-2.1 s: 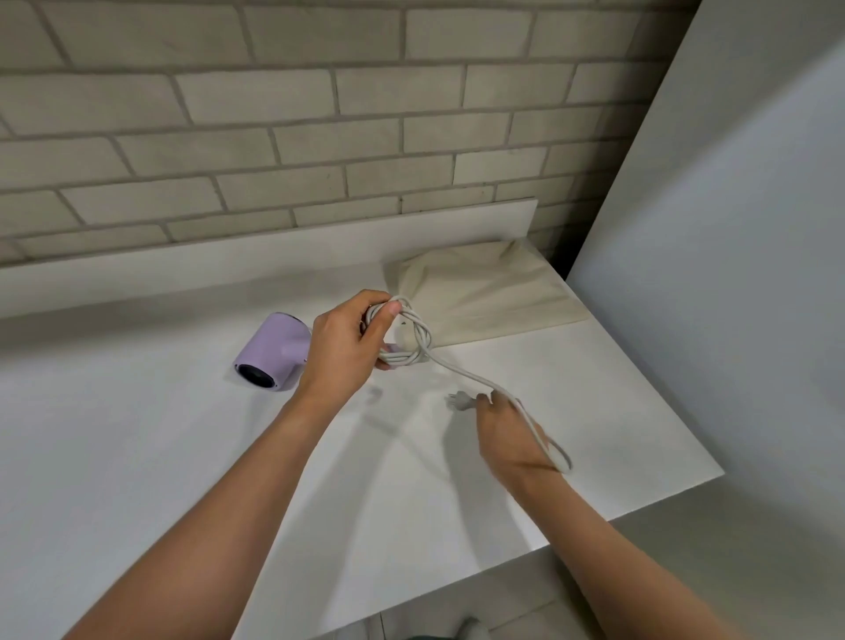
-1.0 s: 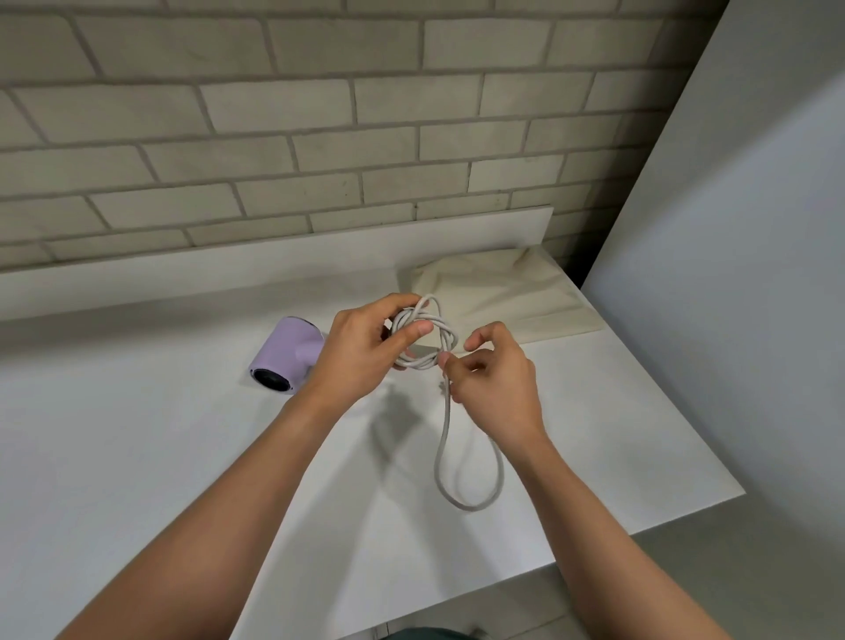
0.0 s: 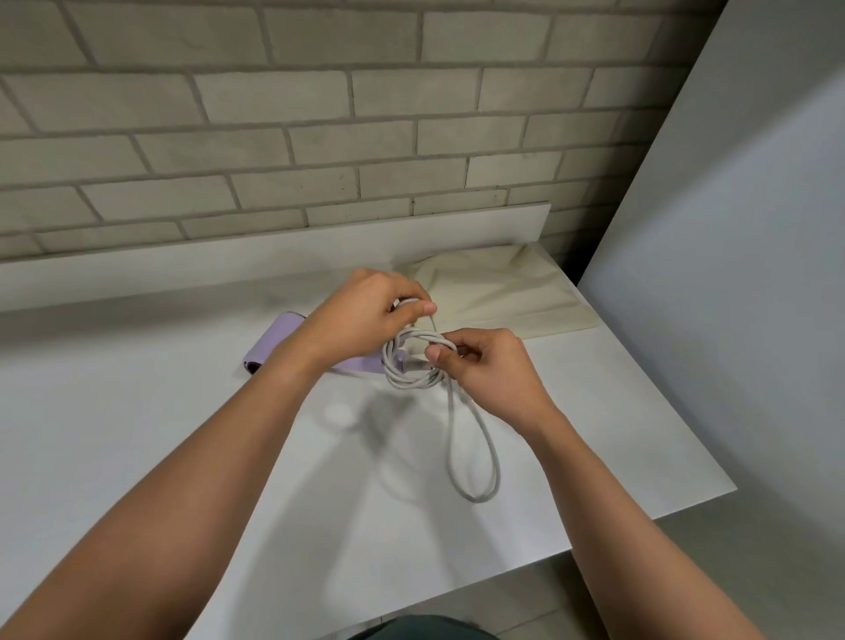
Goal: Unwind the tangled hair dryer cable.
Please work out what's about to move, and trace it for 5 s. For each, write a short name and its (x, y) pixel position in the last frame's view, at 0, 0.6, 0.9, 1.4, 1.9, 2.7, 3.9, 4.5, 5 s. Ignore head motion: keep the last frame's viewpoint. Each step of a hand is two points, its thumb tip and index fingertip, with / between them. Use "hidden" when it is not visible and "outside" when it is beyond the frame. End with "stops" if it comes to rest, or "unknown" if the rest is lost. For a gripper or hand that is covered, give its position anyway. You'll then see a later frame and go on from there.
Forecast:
grey hair dryer cable: (420, 362) (417, 363) (425, 354) (416, 350) (408, 351) (396, 361) (381, 346) stops
purple hair dryer: (277, 342) (339, 356) (277, 335) (336, 349) (299, 352) (247, 360) stops
left hand: (429, 302)/(428, 308) (427, 317)/(428, 319) (394, 279)/(390, 281) (426, 297)/(422, 294) (394, 319)/(421, 284) (359, 308)/(382, 275) (378, 308)/(393, 303) (329, 278)/(344, 269) (371, 296)/(378, 298)
right hand: (431, 348)/(427, 351) (434, 343)/(426, 351) (441, 335)/(432, 339) (430, 331)/(422, 337) (416, 329)/(412, 334) (407, 339)/(402, 349) (391, 325)/(380, 325) (398, 323)/(393, 327) (400, 329)/(392, 329)

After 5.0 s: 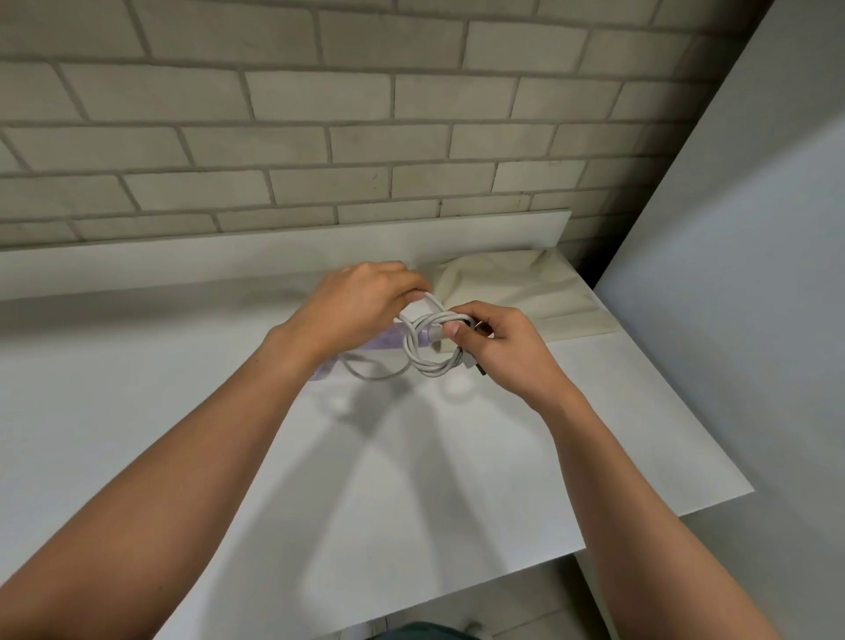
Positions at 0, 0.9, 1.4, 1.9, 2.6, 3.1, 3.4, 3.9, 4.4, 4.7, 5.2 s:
grey hair dryer cable: (436, 342) (431, 351) (428, 343) (440, 330) (455, 349) (469, 348) (472, 345) (468, 343) (455, 326) (463, 337) (462, 351)
purple hair dryer: (357, 348) (357, 348) (357, 348) (357, 348) (338, 337) (336, 341) (329, 339) (332, 333) (329, 332) (331, 335) (332, 339)
left hand: (425, 292)/(428, 294) (368, 298)/(381, 301) (370, 393)/(376, 399) (388, 339)/(393, 304) (437, 343)/(430, 326) (457, 341)/(443, 328) (448, 348)/(441, 327) (455, 330)/(460, 340) (436, 312)/(437, 324) (454, 314)/(457, 325) (446, 335)/(448, 350)
right hand: (450, 325)/(441, 325) (467, 325)/(448, 318) (463, 308)/(443, 301) (460, 299)/(439, 300) (455, 333)/(434, 338) (475, 337)/(470, 323) (491, 324)/(484, 314) (487, 311)/(485, 311) (511, 291)/(513, 290) (489, 318)/(468, 297) (536, 274)/(531, 277)

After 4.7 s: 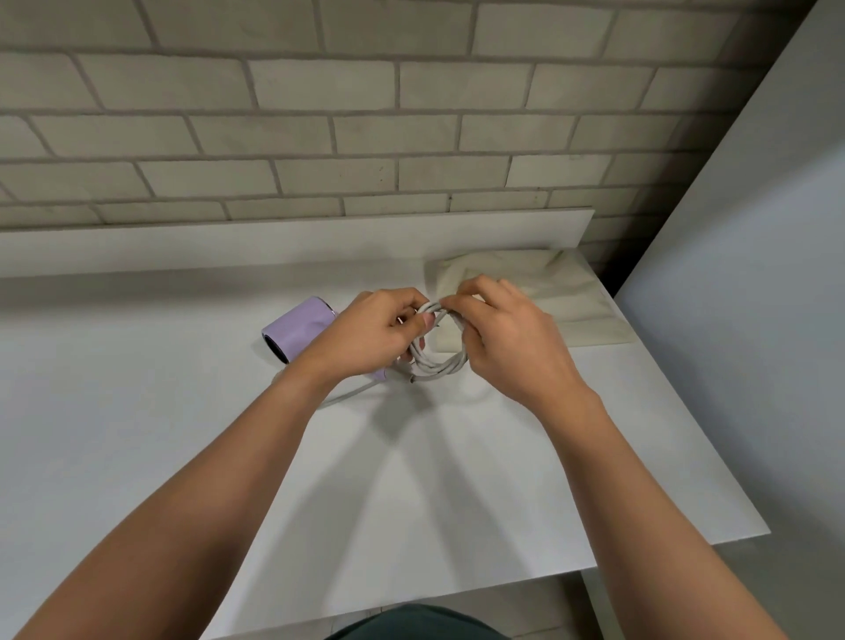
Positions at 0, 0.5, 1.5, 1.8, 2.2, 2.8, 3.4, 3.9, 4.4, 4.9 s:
grey hair dryer cable: (438, 339) (437, 353) (429, 356) (431, 355) (423, 360) stops
left hand: (430, 315)/(433, 326) (422, 335)/(423, 351) (417, 333)/(419, 344) (423, 328)/(425, 338) (412, 340)/(409, 356) (423, 338)/(423, 349) (418, 344)/(413, 360) (416, 334)/(420, 347) (407, 329)/(415, 337) (409, 319)/(422, 329)
right hand: (467, 320)/(447, 297) (521, 277)/(517, 280) (518, 273)/(514, 273) (463, 326)/(438, 300) (478, 276)/(482, 274) (440, 342)/(432, 318) (512, 285)/(515, 269) (449, 326)/(448, 318) (553, 300)/(547, 291) (525, 421)/(517, 421)

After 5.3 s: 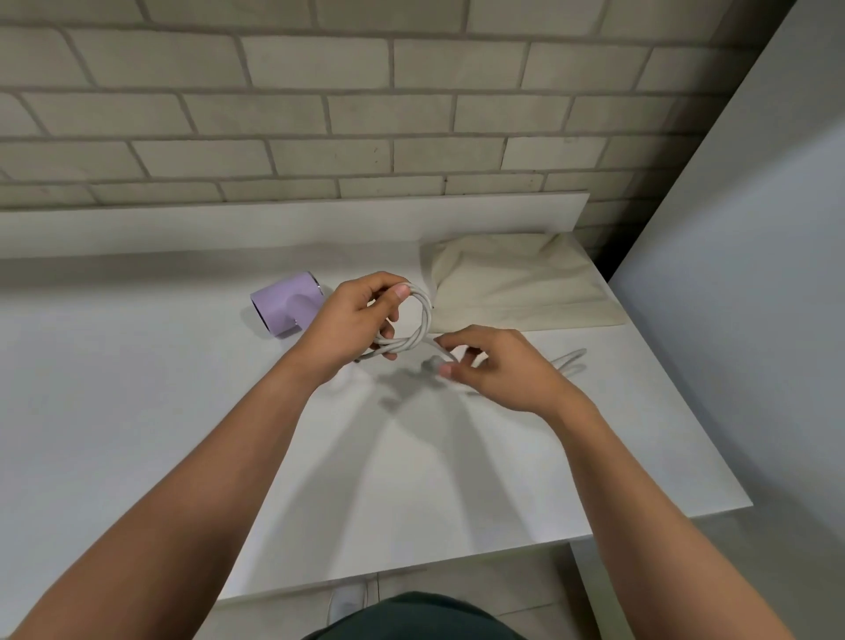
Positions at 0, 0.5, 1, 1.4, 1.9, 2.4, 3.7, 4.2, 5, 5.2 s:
grey hair dryer cable: (413, 333) (409, 330) (409, 327) (413, 328) (415, 333) (427, 326) (437, 322) (437, 330) (431, 331) (425, 324)
left hand: (404, 287)/(413, 296) (418, 295)/(415, 302) (413, 271)/(408, 293) (410, 296)/(415, 313) (406, 290)/(420, 276) (373, 253)/(379, 267) (425, 273)/(416, 276) (404, 291)/(427, 250) (390, 300)/(408, 253) (422, 288)/(426, 285)
right hand: (444, 365)/(437, 350) (439, 331)/(440, 328) (443, 320)/(426, 305) (440, 329)/(432, 313) (437, 322)/(429, 312) (447, 315)/(444, 322) (452, 310)/(457, 317) (446, 315)/(443, 317) (434, 313)/(432, 321) (432, 303)/(431, 313)

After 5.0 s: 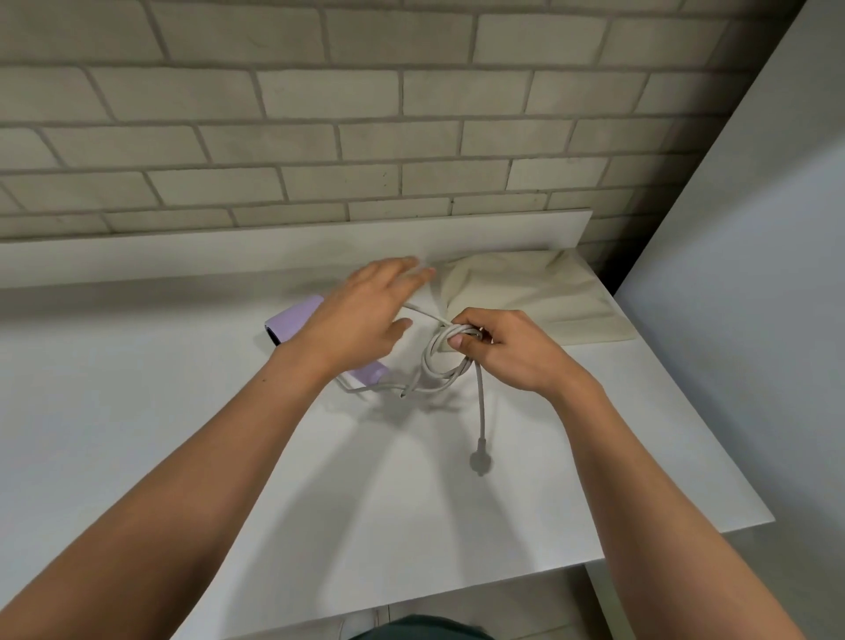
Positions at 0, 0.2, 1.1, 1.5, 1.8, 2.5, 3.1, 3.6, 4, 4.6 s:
grey hair dryer cable: (450, 354) (445, 347) (433, 342) (431, 342) (421, 338) (417, 330) (405, 339) (416, 357) (415, 356) (422, 349)
purple hair dryer: (296, 321) (296, 321) (296, 321) (296, 321) (296, 321) (336, 341) (299, 332) (300, 336) (287, 328) (287, 328)
left hand: (409, 323)/(426, 277) (442, 312)/(444, 308) (419, 308)/(422, 306) (389, 306)/(398, 294) (397, 304)/(414, 308) (309, 315)/(331, 310) (370, 444)/(389, 430) (429, 462)/(430, 437) (390, 360)/(393, 337) (395, 352)/(395, 340)
right hand: (453, 335)/(451, 344) (452, 326)/(452, 336) (440, 322)/(443, 333) (438, 323)/(439, 332) (428, 321)/(423, 322) (451, 303)/(443, 300) (423, 328)/(423, 326) (434, 356)/(426, 350) (436, 351)/(425, 354) (443, 328)/(436, 312)

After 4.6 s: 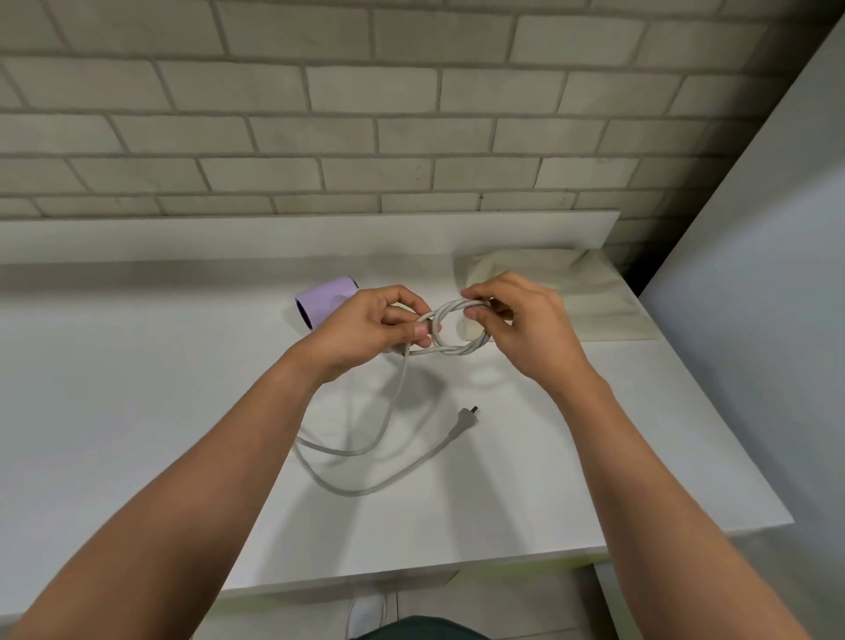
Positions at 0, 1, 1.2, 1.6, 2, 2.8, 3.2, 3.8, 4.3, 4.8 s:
left hand: (426, 330)/(426, 319) (446, 312)/(452, 311) (444, 317)/(452, 313) (442, 308)/(447, 302) (439, 322)/(437, 317) (447, 326)/(451, 323) (428, 324)/(431, 331) stops
right hand: (472, 310)/(467, 295) (496, 297)/(498, 294) (517, 290)/(520, 297) (498, 305)/(476, 266) (499, 269)/(502, 266) (466, 317)/(464, 306) (530, 254)/(529, 251) (456, 312)/(458, 307) (524, 291)/(516, 258) (477, 288)/(482, 287)

